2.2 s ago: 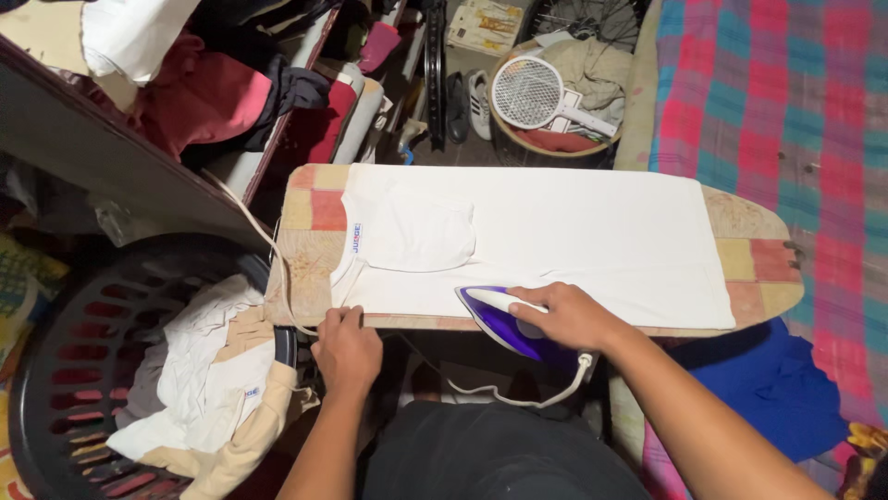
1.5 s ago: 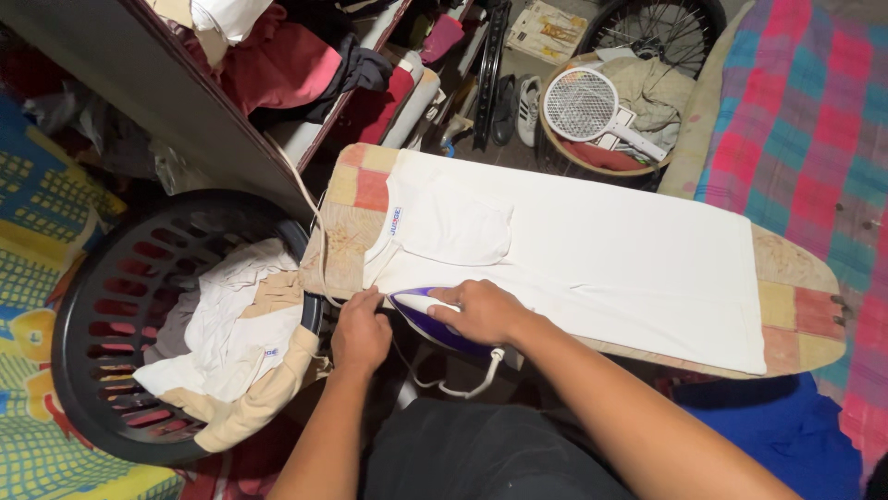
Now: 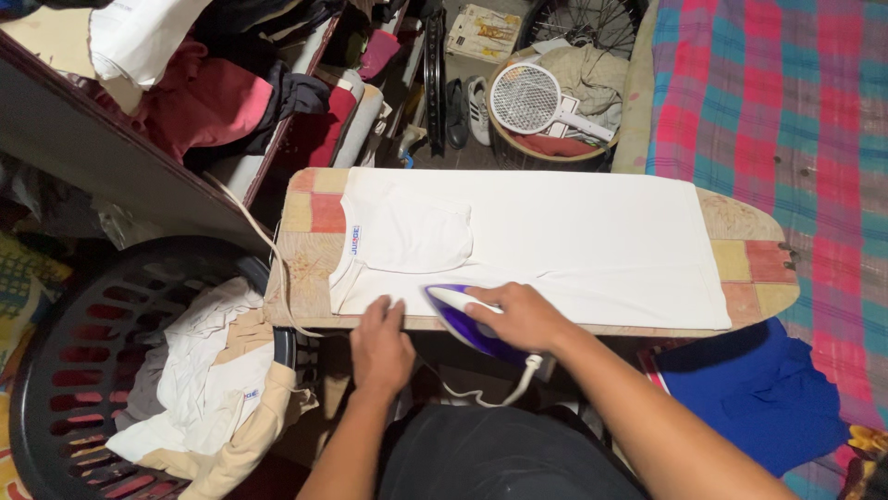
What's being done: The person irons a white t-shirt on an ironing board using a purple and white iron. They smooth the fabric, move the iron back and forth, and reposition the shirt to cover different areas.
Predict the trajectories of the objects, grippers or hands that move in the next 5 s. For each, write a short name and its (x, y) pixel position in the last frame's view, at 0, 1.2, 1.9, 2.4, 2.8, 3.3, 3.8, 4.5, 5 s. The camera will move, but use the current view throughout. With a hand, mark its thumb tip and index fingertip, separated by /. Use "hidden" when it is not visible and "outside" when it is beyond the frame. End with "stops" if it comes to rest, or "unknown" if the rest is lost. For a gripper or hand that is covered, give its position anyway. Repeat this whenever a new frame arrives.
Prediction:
purple and white iron: (483, 319) (512, 321) (511, 319) (461, 319) (546, 330) (464, 295) (338, 224) (304, 212) (296, 204)
left hand: (401, 336)/(399, 303) (392, 356)/(394, 312) (380, 349)/(377, 310) (377, 331)/(378, 310) (371, 332)/(375, 311) (428, 305)/(435, 304) (353, 256)/(350, 240) (322, 245)/(308, 232) (347, 291)/(328, 274)
right hand: (469, 309)/(467, 296) (503, 303)/(507, 291) (504, 301)/(505, 288) (453, 303)/(454, 291) (542, 308)/(545, 297) (465, 284)/(464, 266) (372, 275)/(376, 251) (468, 291)/(473, 281) (483, 234)/(490, 226)

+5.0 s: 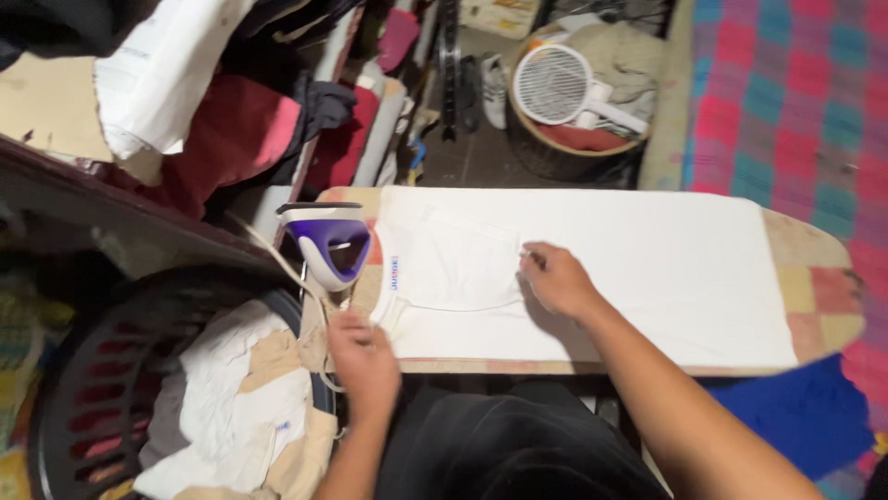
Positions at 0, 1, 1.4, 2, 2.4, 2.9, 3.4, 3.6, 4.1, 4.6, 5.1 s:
white t-shirt: (580, 275) (572, 258) (575, 265) (576, 264) (571, 260) (570, 267) (562, 262) stops
left hand: (379, 330)/(356, 312) (422, 208)/(414, 197) (416, 212)/(411, 207) (408, 211)/(407, 208) (397, 229)/(398, 219) (381, 262)/(388, 265) (382, 326)/(381, 304) (383, 334)/(383, 313) (392, 341)/(392, 322) (411, 315)/(422, 290) (409, 326)/(417, 279)
right hand: (525, 263)/(529, 250) (490, 227)/(493, 217) (494, 241)/(498, 223) (493, 234)/(497, 228) (499, 245)/(499, 242) (498, 291)/(496, 284) (486, 334)/(487, 330) (486, 344)/(486, 338) (499, 346)/(497, 340) (477, 315)/(467, 296) (499, 319)/(490, 284)

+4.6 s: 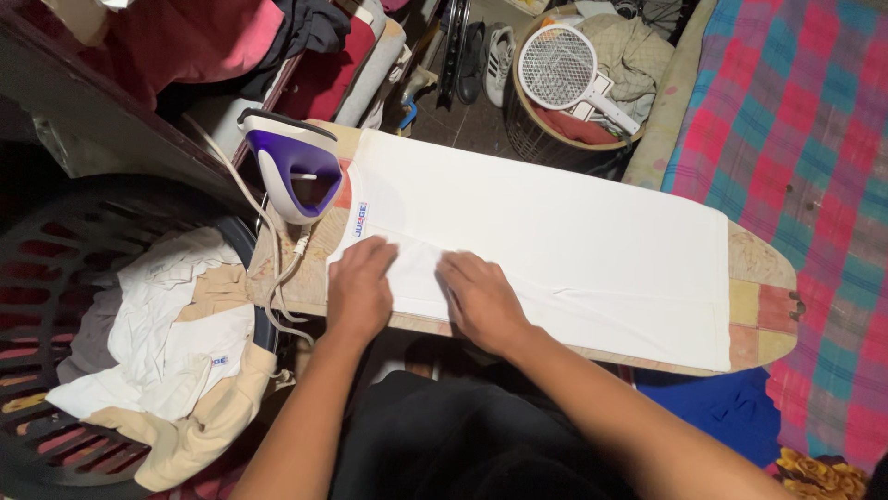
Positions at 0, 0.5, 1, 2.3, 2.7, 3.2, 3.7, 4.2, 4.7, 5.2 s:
white t-shirt: (538, 251) (535, 254) (547, 269) stops
left hand: (377, 274)/(394, 251) (373, 287)/(391, 240) (375, 284)/(402, 235) (379, 284)/(407, 237) (379, 290)/(409, 242) (378, 297)/(404, 254) (357, 302)/(386, 252) (302, 244)/(249, 210) (303, 174)/(286, 175) (313, 154)/(305, 176)
right hand: (446, 286)/(440, 266) (466, 296)/(465, 260) (436, 299)/(433, 258) (452, 322)/(449, 285) (475, 345)/(481, 304) (446, 315)/(458, 275) (453, 327)/(467, 286) (450, 322)/(465, 281) (453, 326)/(469, 279) (392, 321)/(416, 259)

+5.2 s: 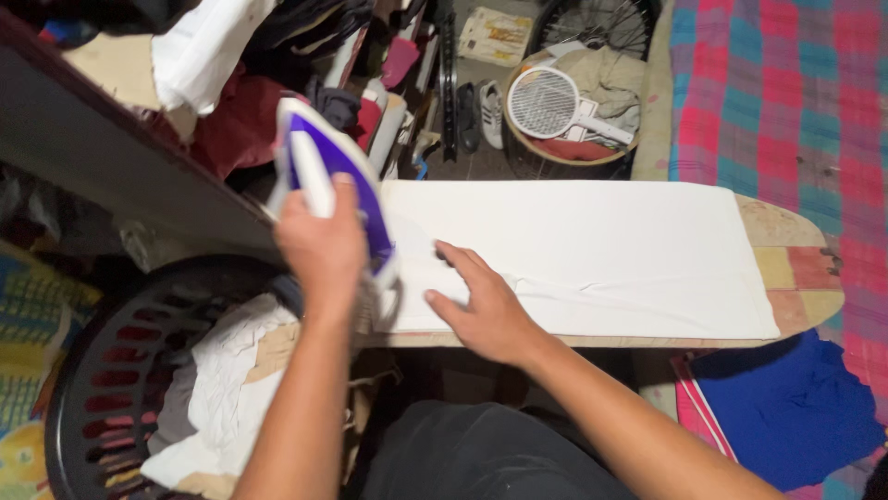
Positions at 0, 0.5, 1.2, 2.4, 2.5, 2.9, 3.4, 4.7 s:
purple and white iron: (330, 187) (437, 264) (424, 301) (417, 293) (417, 291) (415, 291) (414, 289) (450, 301)
left hand: (342, 176)/(338, 199) (397, 235)/(402, 241) (390, 306)/(385, 287) (400, 315)/(391, 284) (400, 315)/(390, 283) (400, 312)/(388, 279) (395, 309)/(387, 265) (387, 314)/(393, 258)
right hand: (431, 298)/(439, 248) (442, 290)/(442, 243) (426, 292)/(436, 279) (417, 276)/(433, 270) (418, 282)/(436, 272) (412, 274)/(430, 266) (409, 270)/(425, 265) (444, 272)/(457, 264)

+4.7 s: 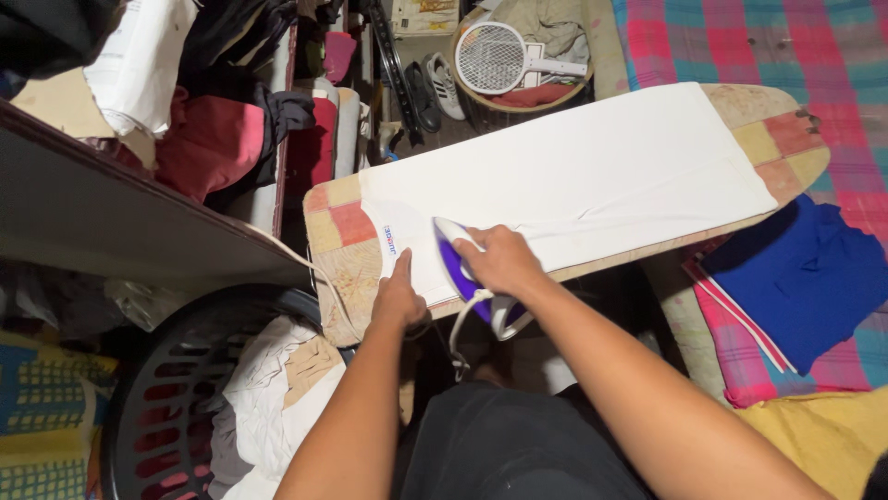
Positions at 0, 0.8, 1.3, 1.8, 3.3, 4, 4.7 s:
purple and white iron: (472, 272) (458, 283) (460, 287) (452, 280) (446, 276) (519, 263) (527, 257)
left hand: (414, 304)/(404, 249) (417, 301)/(399, 242) (426, 300)/(394, 241) (423, 295)/(396, 242) (419, 296)/(392, 241) stops
right hand: (459, 244)/(468, 235) (444, 258)/(451, 248) (441, 268)/(448, 257) (438, 256)/(446, 248) (435, 258)/(445, 252) (508, 242)/(513, 235) (520, 232)/(527, 229)

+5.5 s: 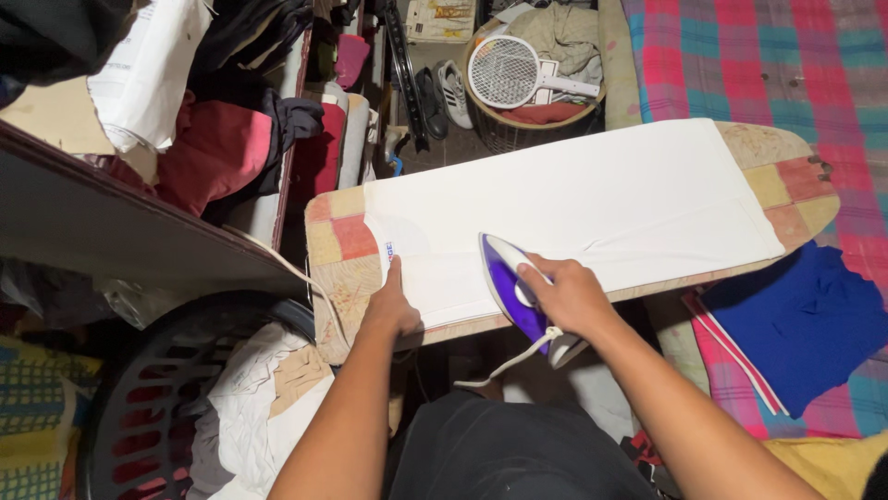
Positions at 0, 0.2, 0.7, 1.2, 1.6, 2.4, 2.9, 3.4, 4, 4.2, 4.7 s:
purple and white iron: (522, 289) (503, 285) (497, 286) (464, 290) (525, 287) (523, 281) (443, 297) (462, 287) (510, 285) (472, 313) (531, 322)
left hand: (409, 324)/(390, 256) (410, 323)/(391, 256) (412, 325)/(392, 258) (416, 324)/(394, 258) (409, 323)/(392, 257) (412, 323)/(391, 259) (412, 319)/(392, 259) (409, 323)/(392, 258) (420, 327)/(397, 261) (423, 319)/(416, 280) (413, 317)/(405, 281)
right hand: (518, 265)/(522, 255) (497, 269)/(502, 260) (494, 277)/(494, 254) (460, 276)/(460, 259) (528, 267)/(528, 253) (518, 253)/(519, 242) (437, 279)/(437, 266) (458, 264)/(459, 256) (502, 271)/(505, 259) (468, 296)/(465, 283) (526, 306)/(524, 286)

